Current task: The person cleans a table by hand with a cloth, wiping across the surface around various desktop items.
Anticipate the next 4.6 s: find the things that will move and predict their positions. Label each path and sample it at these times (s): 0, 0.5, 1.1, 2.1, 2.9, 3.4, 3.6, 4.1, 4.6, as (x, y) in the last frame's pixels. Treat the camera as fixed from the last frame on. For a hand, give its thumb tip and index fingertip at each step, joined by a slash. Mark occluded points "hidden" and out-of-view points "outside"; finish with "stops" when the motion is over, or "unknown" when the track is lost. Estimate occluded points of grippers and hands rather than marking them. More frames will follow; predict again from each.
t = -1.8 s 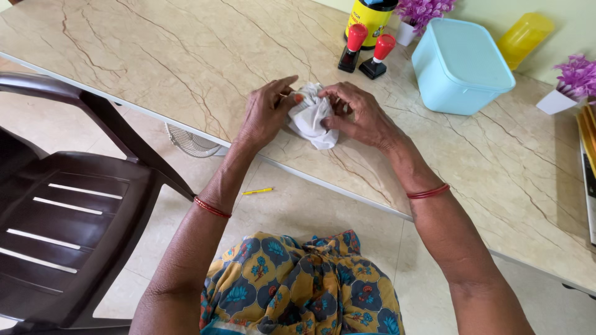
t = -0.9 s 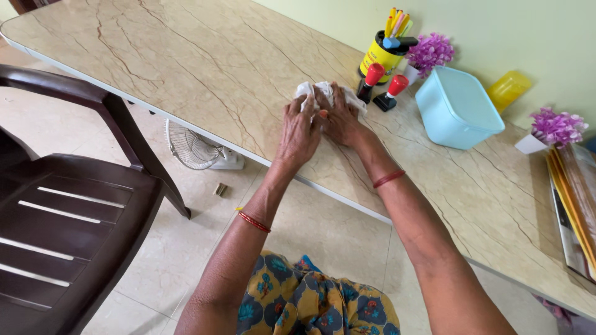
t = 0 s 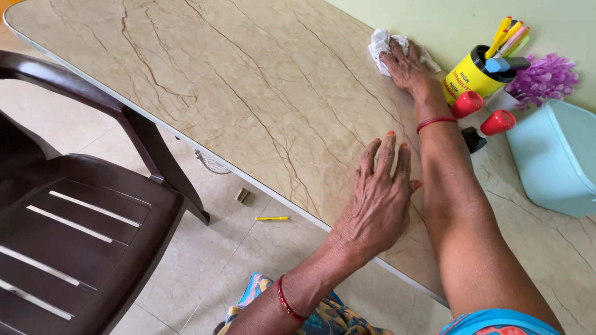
white cloth: (395, 52) (382, 74) (384, 154) (261, 121) (369, 281) (349, 150) (352, 100) (368, 41) (384, 77)
left hand: (412, 186)/(401, 145) (411, 186)/(398, 150) (421, 182)/(404, 142) (281, 139)/(273, 113) (404, 330)/(371, 270) (370, 227)/(329, 168) (373, 183)/(325, 128) (380, 184)/(332, 133) (377, 196)/(330, 147)
right hand: (390, 60)/(381, 52) (373, 91)/(366, 71) (400, 175)/(399, 143) (450, 177)/(455, 156) (390, 293)/(392, 242) (351, 174)/(349, 140) (359, 123)/(360, 95) (379, 61)/(366, 51) (393, 101)/(379, 85)

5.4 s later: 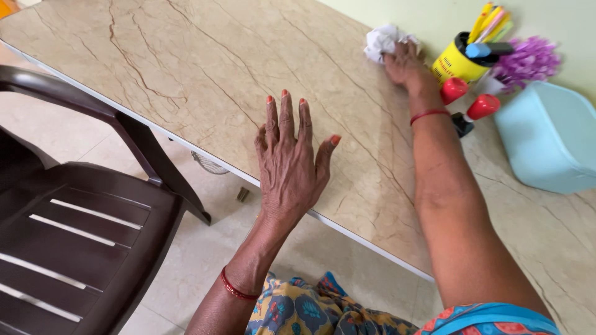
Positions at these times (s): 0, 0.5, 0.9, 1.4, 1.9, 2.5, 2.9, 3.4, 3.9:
white cloth: (388, 44) (381, 72) (384, 167) (407, 238) (367, 158) (354, 167) (343, 170) (346, 176) (370, 162)
left hand: (336, 138)/(300, 101) (346, 144)/(309, 110) (354, 145)/(316, 111) (354, 142)/(316, 109) (360, 153)/(336, 118) (354, 187)/(330, 146) (342, 183)/(311, 147) (361, 200)/(357, 167) (379, 186)/(378, 155)
right hand: (387, 59)/(387, 52) (381, 93)/(378, 84) (390, 200)/(387, 170) (409, 266)/(407, 229) (373, 188)/(373, 182) (353, 187)/(351, 149) (345, 186)/(361, 142) (360, 178)/(363, 142) (389, 173)/(379, 149)

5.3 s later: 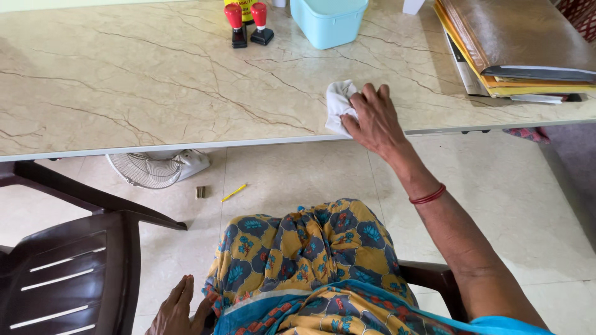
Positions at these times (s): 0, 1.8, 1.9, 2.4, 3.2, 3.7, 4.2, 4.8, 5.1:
white cloth: (345, 108) (336, 111) (322, 113) (180, 164) (127, 176) (116, 176) (121, 159) (85, 140) (98, 138)
right hand: (346, 115)/(357, 107) (332, 117)/(337, 104) (322, 117)/(323, 103) (194, 172)/(184, 151) (148, 184)/(134, 165) (134, 186)/(122, 165) (136, 162)/(131, 150) (110, 163)/(96, 128) (126, 164)/(112, 124)

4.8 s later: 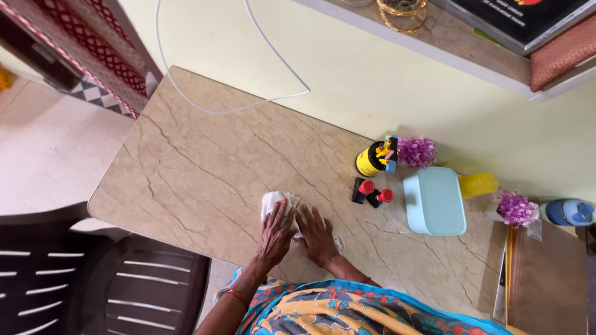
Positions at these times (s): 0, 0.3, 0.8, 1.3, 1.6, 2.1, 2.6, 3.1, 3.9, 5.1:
white cloth: (292, 215) (297, 214) (307, 160) (313, 147) (312, 123) (293, 93) (237, 77) (189, 65) (171, 87) (222, 226)
left hand: (295, 231)/(291, 207) (300, 231)/(293, 204) (310, 175)/(305, 149) (315, 160)/(309, 135) (314, 136)/(310, 110) (300, 106)/(291, 84) (245, 87)/(230, 64) (198, 71)/(180, 57) (170, 96)/(155, 84) (237, 239)/(216, 227)
right hand: (296, 236)/(301, 209) (303, 240)/(311, 211) (309, 183)/(318, 155) (307, 166)/(325, 142) (305, 141)/(323, 118) (288, 110)/(307, 90) (232, 91)/(251, 70) (187, 75)/(198, 53) (167, 98)/(163, 74) (233, 241)/(218, 219)

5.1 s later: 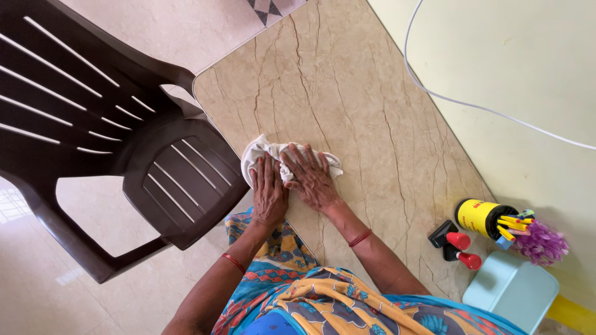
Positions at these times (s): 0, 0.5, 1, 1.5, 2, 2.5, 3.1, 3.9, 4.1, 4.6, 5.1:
white cloth: (282, 162) (308, 90) (304, 142) (323, 171) (398, 88) (416, 70) (416, 76) (364, 167) (368, 169) (374, 178) (370, 183)
left hand: (286, 183)/(276, 159) (308, 111)/(305, 83) (304, 165)/(300, 137) (321, 195)/(320, 166) (389, 109)/(400, 82) (406, 86)/(418, 61) (407, 93)/(422, 66) (356, 187)/(368, 161) (358, 188)/(369, 163) (363, 192)/(374, 167) (361, 197)/(370, 172)
right hand: (284, 184)/(283, 153) (304, 106)/(313, 79) (300, 165)/(307, 133) (316, 198)/(328, 166) (390, 106)/(408, 84) (406, 86)/(430, 65) (403, 93)/(428, 73) (348, 187)/(374, 164) (350, 191)/(375, 168) (353, 196)/(380, 172) (358, 195)/(379, 176)

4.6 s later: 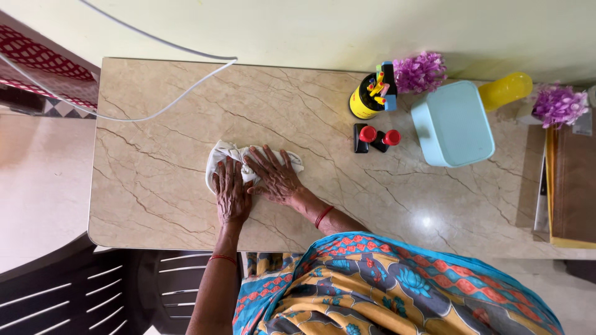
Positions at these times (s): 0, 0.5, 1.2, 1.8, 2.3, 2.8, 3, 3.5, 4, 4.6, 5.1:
white cloth: (247, 167) (248, 172) (265, 198) (292, 237) (251, 216) (266, 184) (282, 189) (295, 113) (304, 87) (303, 84) (302, 139)
left hand: (251, 182)/(237, 161) (253, 187)/(238, 167) (262, 208)/(253, 189) (289, 254)/(284, 231) (250, 234)/(239, 211) (267, 200)/(255, 178) (282, 205)/(272, 181) (295, 130)/(287, 108) (304, 99)/(296, 77) (304, 100)/(296, 76) (304, 157)/(297, 133)
right hand: (248, 192)/(246, 158) (250, 188)/(251, 160) (263, 201)/(261, 178) (291, 248)/(293, 223) (246, 226)/(243, 200) (269, 191)/(274, 164) (285, 194)/(293, 169) (295, 120)/(301, 95) (307, 96)/(317, 77) (310, 93)/(315, 74) (309, 150)/(315, 130)

